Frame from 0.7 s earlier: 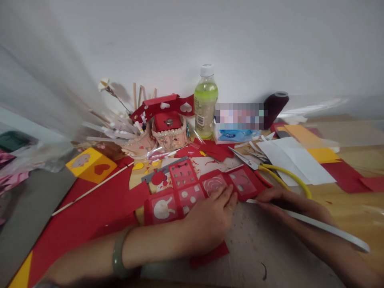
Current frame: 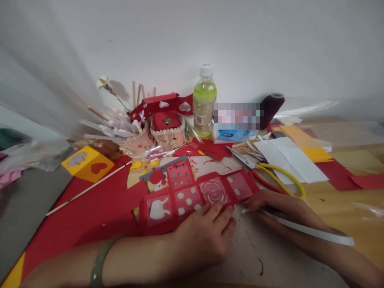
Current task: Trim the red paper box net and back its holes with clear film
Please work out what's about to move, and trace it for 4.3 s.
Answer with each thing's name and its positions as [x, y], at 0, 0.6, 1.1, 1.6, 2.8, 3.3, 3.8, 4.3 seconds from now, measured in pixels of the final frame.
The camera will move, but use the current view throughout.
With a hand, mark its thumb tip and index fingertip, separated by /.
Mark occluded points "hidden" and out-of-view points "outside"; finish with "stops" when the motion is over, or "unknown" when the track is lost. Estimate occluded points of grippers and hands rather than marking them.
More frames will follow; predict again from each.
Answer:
red paper box net with cut-out patterns: [192, 202] [188, 208] [188, 204] stops
roll of thin white double-sided tape: [309, 226] [291, 208] [306, 214] [285, 208] [287, 219] [312, 204] [315, 213] [310, 218]
scissors with red and yellow handles: [266, 172] [264, 173] [259, 168] stops
left hand: [230, 234]/[234, 220] [227, 225]/[230, 219] [228, 214]/[231, 208] [227, 213]/[225, 212] [230, 209]/[229, 206] [230, 210]/[228, 207] [231, 210]/[227, 208] [233, 214]/[230, 212]
right hand: [255, 211]/[254, 215] [241, 195]/[243, 198] [253, 192]/[253, 194] [240, 198]/[244, 202] [240, 200]/[241, 205] [256, 195]/[261, 199] [263, 192]/[260, 195] [264, 192]/[257, 196]

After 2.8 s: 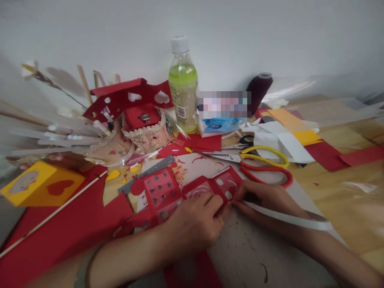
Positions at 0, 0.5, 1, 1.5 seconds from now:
roll of thin white double-sided tape: [288, 216] [315, 197] [317, 205] [311, 211]
right hand: [236, 200]/[237, 204] [253, 193]/[258, 196] [258, 186]/[256, 189] [260, 186]/[252, 191]

